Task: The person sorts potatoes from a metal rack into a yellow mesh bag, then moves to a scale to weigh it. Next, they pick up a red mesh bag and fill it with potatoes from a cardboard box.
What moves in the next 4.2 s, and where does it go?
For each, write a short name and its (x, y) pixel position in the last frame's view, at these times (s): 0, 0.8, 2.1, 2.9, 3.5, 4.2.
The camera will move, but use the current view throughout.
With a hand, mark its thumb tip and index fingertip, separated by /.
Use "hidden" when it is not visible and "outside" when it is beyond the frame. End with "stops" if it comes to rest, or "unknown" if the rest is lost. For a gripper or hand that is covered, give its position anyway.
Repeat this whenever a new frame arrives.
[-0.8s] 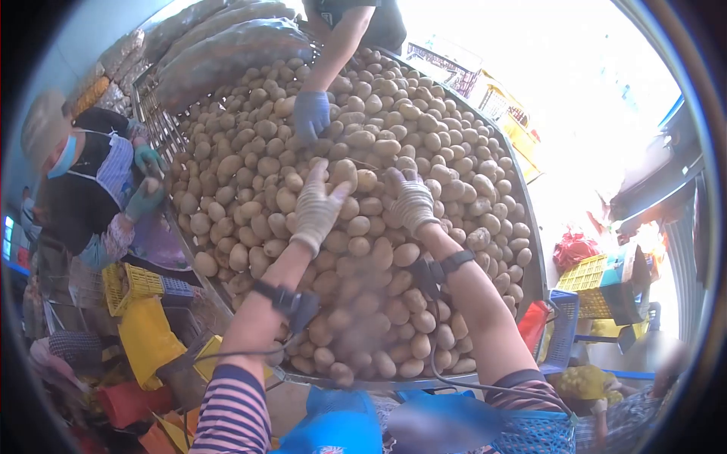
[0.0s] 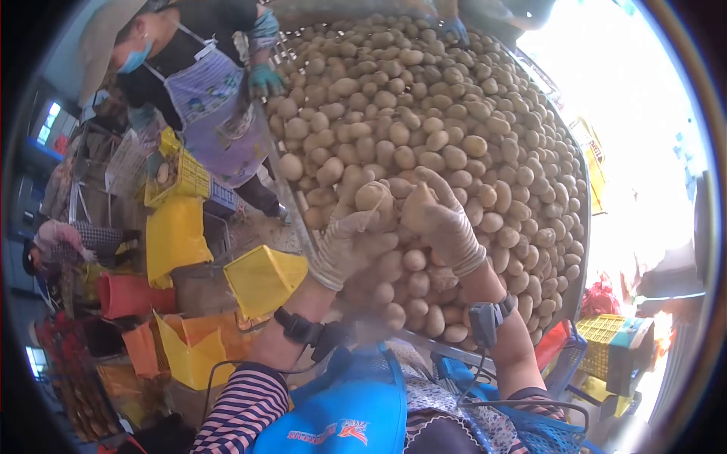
round tan potato: (373, 200) (218, 327) (253, 285) hidden hidden hidden
large pale potato: hidden hidden (330, 278) (354, 256) (333, 273) (333, 273)
left hand: (372, 217)/(375, 175) (214, 339)/(217, 298) (245, 273)/(254, 271) (335, 256)/(361, 249) (309, 235)/(302, 219) (501, 319)/(515, 319)
right hand: (439, 195)/(419, 171) (232, 328)/(218, 319) (365, 358)/(358, 331) (421, 331)/(420, 317) (424, 332)/(427, 319) (543, 303)/(550, 292)

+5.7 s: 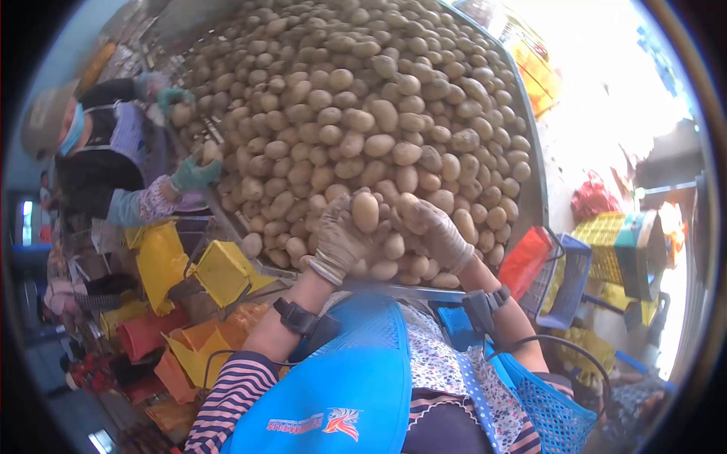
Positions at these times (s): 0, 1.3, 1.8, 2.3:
oblong tan potato: (365, 211) (188, 294) hidden hidden
left hand: (360, 207)/(377, 201) (178, 288)/(188, 279) (299, 189)/(293, 158) (370, 146)/(369, 113)
right hand: (416, 204)/(395, 204) (302, 309)/(307, 291) (462, 189)/(463, 164) (425, 184)/(417, 151)

